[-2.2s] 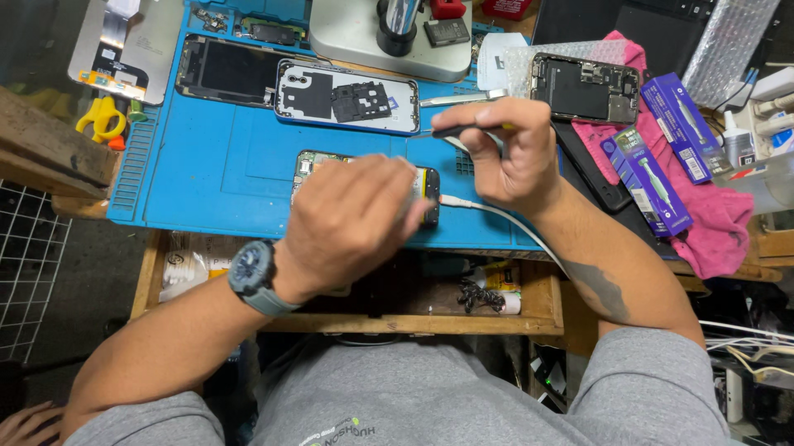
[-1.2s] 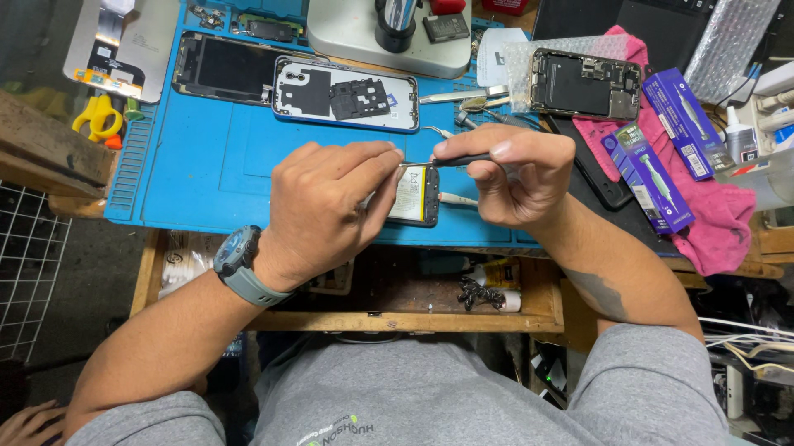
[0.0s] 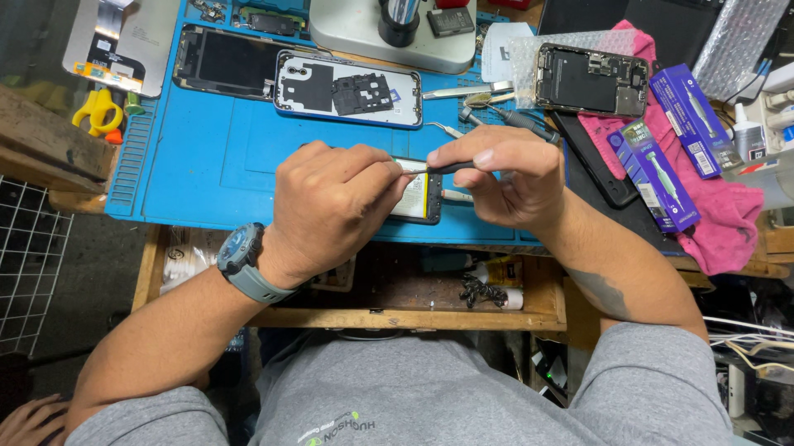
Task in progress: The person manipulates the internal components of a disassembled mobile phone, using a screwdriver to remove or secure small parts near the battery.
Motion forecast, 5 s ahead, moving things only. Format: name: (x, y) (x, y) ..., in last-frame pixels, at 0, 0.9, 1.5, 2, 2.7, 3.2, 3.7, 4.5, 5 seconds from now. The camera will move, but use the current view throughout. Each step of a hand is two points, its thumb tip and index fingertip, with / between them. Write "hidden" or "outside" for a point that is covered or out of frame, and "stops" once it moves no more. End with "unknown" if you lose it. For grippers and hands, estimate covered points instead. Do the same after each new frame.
black precision screwdriver with yellow cap: (457, 166) (469, 147) (466, 150) (465, 150) (464, 151) (460, 142) stops
left hand: (407, 179)/(396, 176) (431, 263)/(420, 198) (418, 228)/(426, 206) (416, 228)/(425, 205) (415, 232)/(422, 211) (419, 233)/(426, 208) stops
right hand: (456, 180)/(487, 156) (469, 139)/(476, 109) (456, 142)/(458, 117) (452, 143)/(452, 120) (447, 153)/(456, 124) (458, 148)/(450, 114) (450, 146)/(454, 105) (449, 152)/(455, 122) (451, 150)/(439, 121)

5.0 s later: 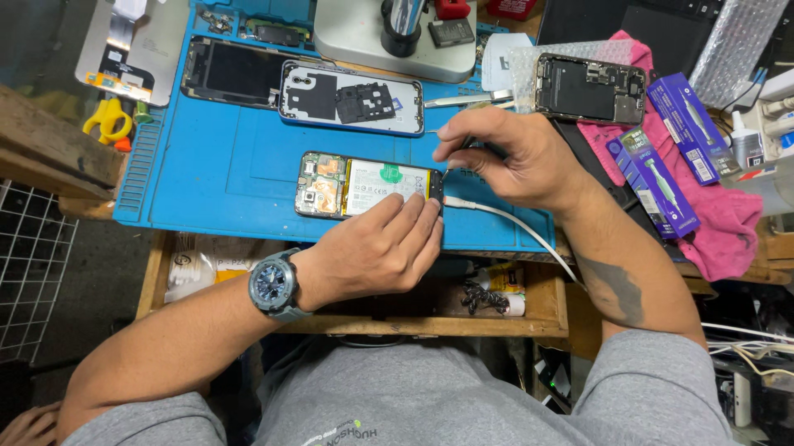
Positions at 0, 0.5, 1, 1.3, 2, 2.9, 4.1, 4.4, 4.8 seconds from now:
black precision screwdriver with yellow cap: (462, 151) (464, 149) (474, 127) (492, 87) (475, 95) (471, 87) (461, 91) (466, 90) (471, 96)
left hand: (423, 237)/(431, 212) (424, 233)/(432, 211) (422, 236)/(431, 211) (422, 237)/(434, 209) (426, 233)/(435, 208) (442, 259)/(430, 211) (450, 252)/(419, 196) (445, 220)/(412, 180) (402, 167)/(385, 141)
right hand: (454, 158)/(443, 130) (463, 165)/(448, 129) (469, 139)/(466, 87) (480, 100)/(510, 46) (464, 106)/(490, 61) (467, 97)/(488, 63) (455, 99)/(467, 71) (457, 97)/(476, 69) (470, 106)/(496, 79)

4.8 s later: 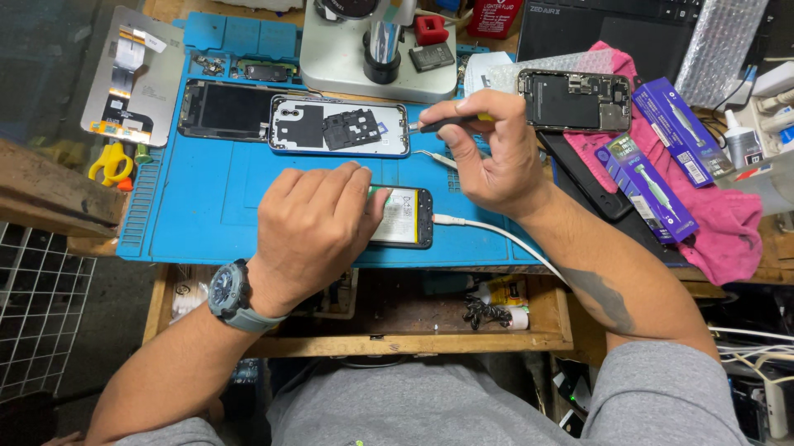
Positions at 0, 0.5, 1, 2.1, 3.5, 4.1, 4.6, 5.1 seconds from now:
black precision screwdriver with yellow cap: (444, 123) (427, 171) (431, 180) (421, 191) (447, 192) (445, 192) stops
left hand: (382, 194)/(363, 171) (381, 192)/(368, 179) (381, 192)/(374, 184) (384, 203)/(368, 204) (418, 280)/(387, 249) (418, 282)/(389, 249) (416, 285)/(389, 251) (408, 288)/(415, 241)
right hand: (445, 131)/(465, 105) (431, 181)/(455, 155) (430, 189)/(453, 169) (420, 202)/(437, 182) (444, 175)/(437, 160) (437, 182)/(434, 161) (428, 192)/(433, 165) (429, 215)/(428, 172)

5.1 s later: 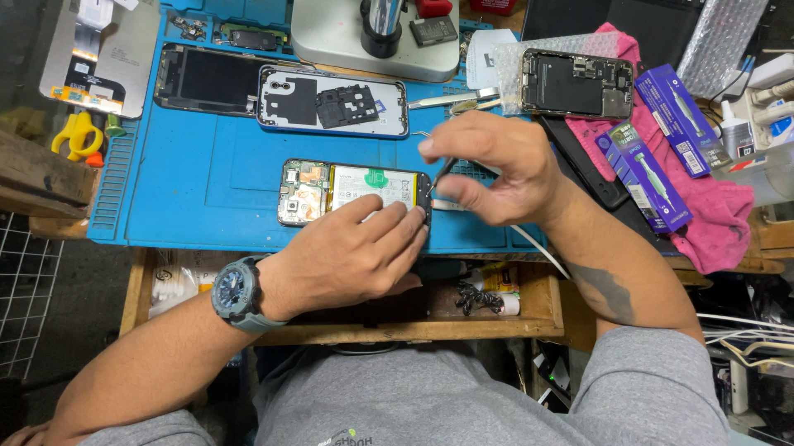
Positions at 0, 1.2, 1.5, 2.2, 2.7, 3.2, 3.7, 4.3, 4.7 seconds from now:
black precision screwdriver with yellow cap: (445, 168) (444, 168) (445, 168) (431, 98) (431, 98) (436, 135) (432, 165) (443, 191) (441, 187)
left hand: (407, 270)/(416, 221) (408, 247)/(419, 223) (407, 247)/(420, 223) (404, 248)/(415, 222) (414, 261)/(417, 235) (378, 175)/(354, 146) (379, 176)/(367, 171) (418, 247)/(373, 216) (416, 251)/(373, 224)
right hand: (433, 194)/(435, 147) (432, 184)/(437, 139) (434, 189)/(433, 150) (436, 96)/(452, 83) (422, 102)/(440, 92) (447, 136)/(473, 123) (436, 175)/(458, 155) (447, 174)/(448, 153) (439, 173)/(438, 155)

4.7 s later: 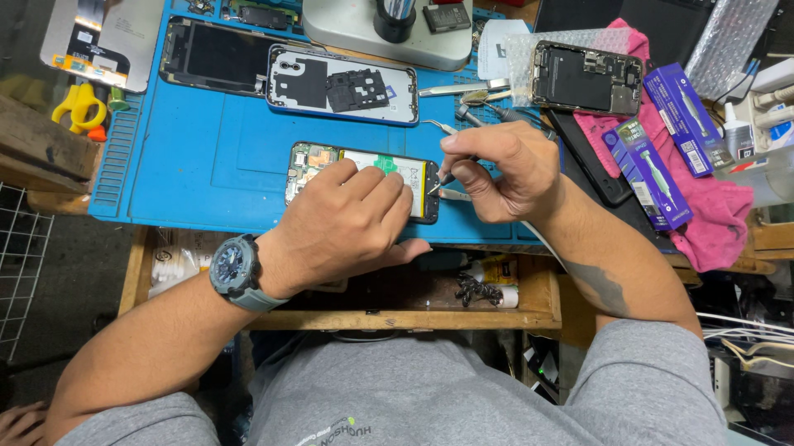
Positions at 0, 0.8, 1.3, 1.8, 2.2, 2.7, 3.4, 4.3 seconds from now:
black precision screwdriver with yellow cap: (452, 175) (453, 174) (450, 168) (447, 164) (455, 157) (364, 149) (379, 138) (456, 162)
left hand: (422, 239)/(380, 211) (423, 241)/(382, 210) (410, 242)/(425, 215) (411, 246)/(423, 218) (412, 243)/(424, 220) (410, 246)/(424, 220) (423, 259)/(409, 221) (416, 250)/(413, 234)
right hand: (450, 161)/(451, 141) (423, 194)/(440, 153) (439, 189)/(444, 143) (436, 176)/(438, 132) (436, 181)/(442, 128) (425, 177)/(418, 157) (404, 146)/(385, 114) (452, 179)/(467, 124)

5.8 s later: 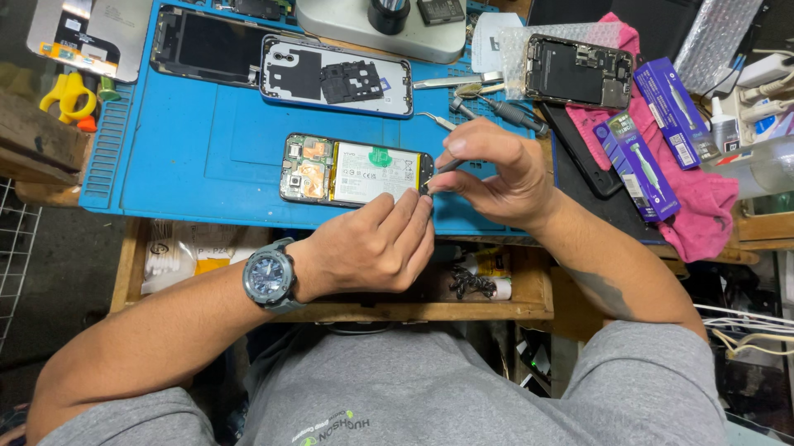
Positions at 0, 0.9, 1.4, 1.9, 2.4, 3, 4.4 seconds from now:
black precision screwdriver with yellow cap: (448, 166) (442, 167) (426, 53) (423, 56) (458, 89) (447, 136) (462, 169)
left hand: (416, 235)/(415, 211) (417, 235)/(417, 213) (415, 240)/(421, 217) (419, 236)/(420, 213) (388, 157)/(369, 134) (393, 158)/(376, 161) (409, 231)/(410, 220)
right hand: (435, 186)/(456, 148) (438, 178)/(448, 132) (415, 67)/(438, 26) (415, 69)/(437, 30) (439, 106)/(478, 70) (433, 153)/(481, 117) (463, 167)/(470, 138)

